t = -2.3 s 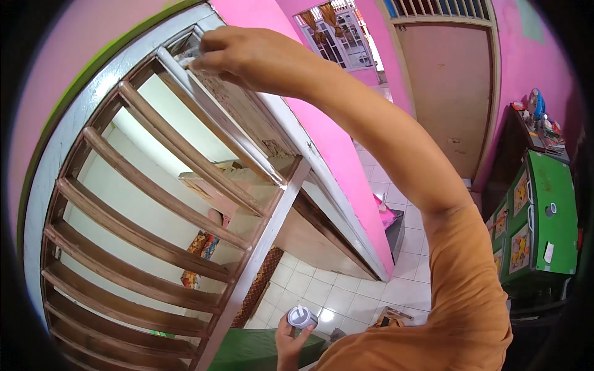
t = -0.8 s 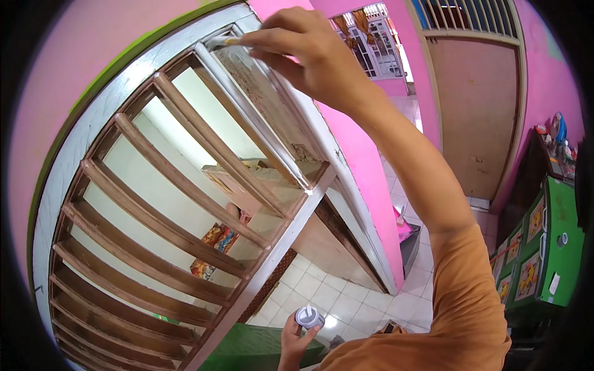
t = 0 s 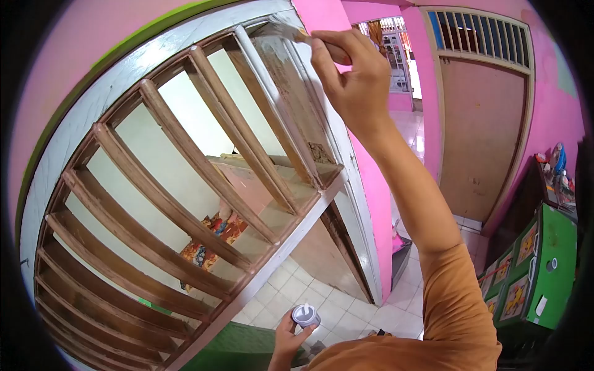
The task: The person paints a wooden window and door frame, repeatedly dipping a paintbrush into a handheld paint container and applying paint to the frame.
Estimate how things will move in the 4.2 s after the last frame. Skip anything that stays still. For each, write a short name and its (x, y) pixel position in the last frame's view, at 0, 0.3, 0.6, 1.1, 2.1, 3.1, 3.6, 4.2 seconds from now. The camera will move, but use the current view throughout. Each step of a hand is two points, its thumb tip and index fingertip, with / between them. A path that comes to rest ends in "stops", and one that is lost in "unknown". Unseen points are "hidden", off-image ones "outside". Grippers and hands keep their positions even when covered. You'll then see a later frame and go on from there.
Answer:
wooden-handled paintbrush: (305, 39) (295, 30) (295, 36) (283, 44) (279, 45) (312, 119) (322, 136) (343, 149)
right hand: (317, 45)/(318, 38) (305, 45)/(306, 37) (307, 44)/(309, 36) (287, 50)/(298, 51) (292, 49)/(296, 47) (326, 119)/(330, 112) (334, 140)/(333, 134) (364, 159)/(354, 148)

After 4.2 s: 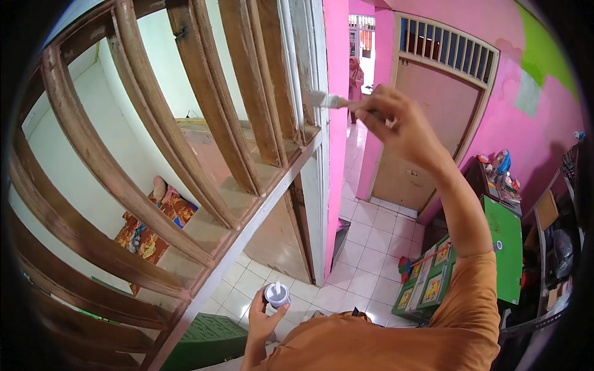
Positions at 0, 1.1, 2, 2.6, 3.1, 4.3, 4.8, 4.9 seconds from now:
wooden-handled paintbrush: (347, 104) (334, 103) (328, 118) (330, 71) (367, 130) (353, 233) (347, 248) (342, 255)
small paint can: (277, 295) (275, 297) (276, 297) (276, 297) (278, 294) (294, 285) (289, 274) (292, 274)
right hand: (366, 114)/(357, 104) (351, 122)/(342, 105) (341, 135)/(334, 120) (344, 87)/(337, 73) (379, 147)/(378, 128) (364, 244)/(362, 233) (366, 248)/(362, 247) (360, 250)/(355, 250)

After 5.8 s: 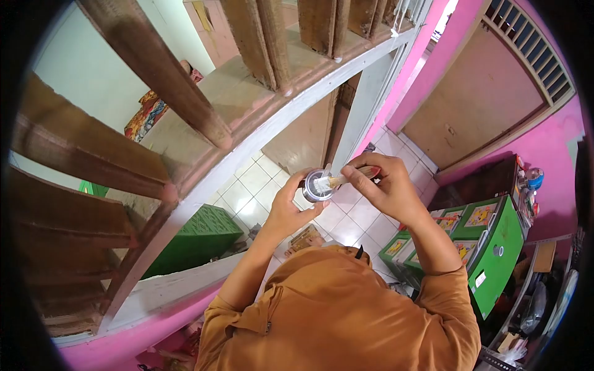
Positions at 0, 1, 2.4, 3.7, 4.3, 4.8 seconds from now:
wooden-handled paintbrush: (342, 179) (398, 158) (482, 29) outside hidden outside
small paint can: (317, 186) (356, 154) (351, 145) (311, 183) (309, 183) (306, 182)
left hand: (325, 205)/(316, 170) (363, 176)/(352, 138) (360, 166)/(348, 131) (322, 201)/(308, 168) (321, 201)/(307, 169) (316, 198)/(303, 169)
right hand: (347, 173)/(348, 173) (437, 150)/(422, 159) (508, 43)/(490, 38) outside unknown

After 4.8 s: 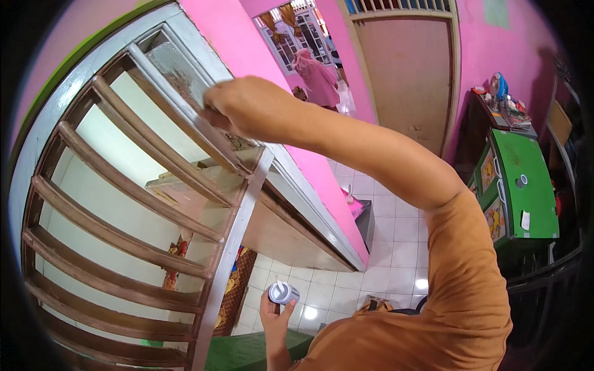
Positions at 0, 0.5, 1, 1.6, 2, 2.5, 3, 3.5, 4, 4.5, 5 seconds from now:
wooden-handled paintbrush: (205, 99) (201, 94) (169, 78) (164, 73) (170, 68) (168, 73) (223, 134) (208, 124) (209, 123) (232, 128) (256, 141)
small paint can: (283, 294) (282, 293) (279, 295) (275, 300) (276, 302) (276, 305) (280, 303) (284, 301) (284, 300) (285, 302) (286, 305)
left hand: (295, 301)/(278, 286) (294, 300)/(276, 286) (291, 302)/(274, 289) (288, 306)/(271, 293) (289, 309)/(271, 295) (289, 312)/(272, 298) (291, 310)/(275, 296) (295, 308)/(279, 294) (296, 306)/(279, 293) (297, 308)/(280, 295) (299, 311)/(281, 298)
right hand: (204, 115)/(218, 107) (202, 113)/(220, 109) (177, 84)/(186, 79) (165, 78)/(182, 71) (166, 76)/(184, 66) (164, 77)/(185, 68) (228, 138)/(240, 129) (207, 128)/(221, 119) (212, 126)/(224, 121) (236, 134)/(242, 125) (256, 145)/(263, 139)

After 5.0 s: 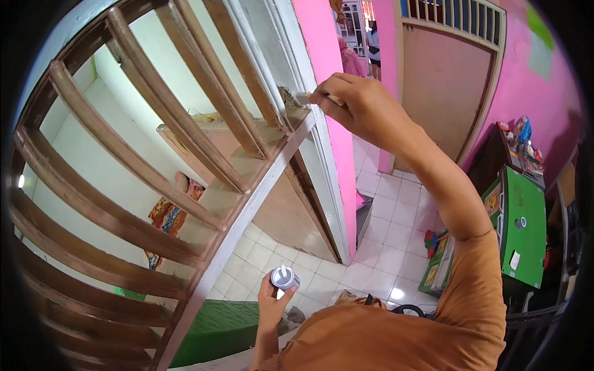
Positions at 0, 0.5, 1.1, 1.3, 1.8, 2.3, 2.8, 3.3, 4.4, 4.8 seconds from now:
wooden-handled paintbrush: (320, 97) (327, 85) (297, 17) (274, 18) outside outside outside outside outside outside
right hand: (320, 101)/(327, 98) (329, 88)/(336, 84) (303, 25)/(301, 14) (280, 26)/(284, 20) outside outside (260, 3)/outside outside outside outside

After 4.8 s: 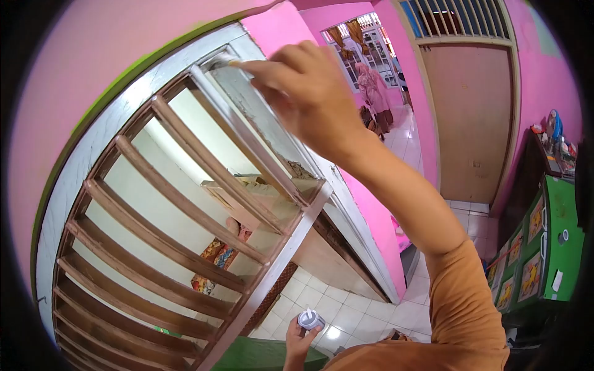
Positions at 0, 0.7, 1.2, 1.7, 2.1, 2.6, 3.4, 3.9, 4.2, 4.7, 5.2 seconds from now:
wooden-handled paintbrush: (238, 64) (238, 58) (302, 102) (350, 282) (320, 311) (312, 313) (342, 293) (357, 283) (365, 250) (270, 72) (240, 71)
small paint can: (310, 321) (308, 325) (307, 327) (317, 312) (320, 311) (319, 314) (322, 305) (324, 301) (322, 304) (305, 320) (298, 326)
left hand: (321, 328)/(308, 314) (319, 333)/(306, 319) (317, 335)/(303, 319) (326, 323)/(311, 303) (329, 323)/(314, 300) (329, 326)/(315, 303) (331, 318)/(316, 295) (334, 314)/(318, 290) (333, 316)/(320, 294) (316, 330)/(302, 311) (309, 334)/(294, 318)
right hand: (260, 87)/(244, 74) (251, 62)/(253, 56) (335, 112)/(335, 92) (374, 280)/(373, 274) (332, 306)/(329, 302) (315, 311)/(315, 306) (363, 274)/(365, 283) (375, 267)/(377, 276) (389, 237)/(389, 250) (297, 69)/(308, 72) (255, 74)/(264, 69)

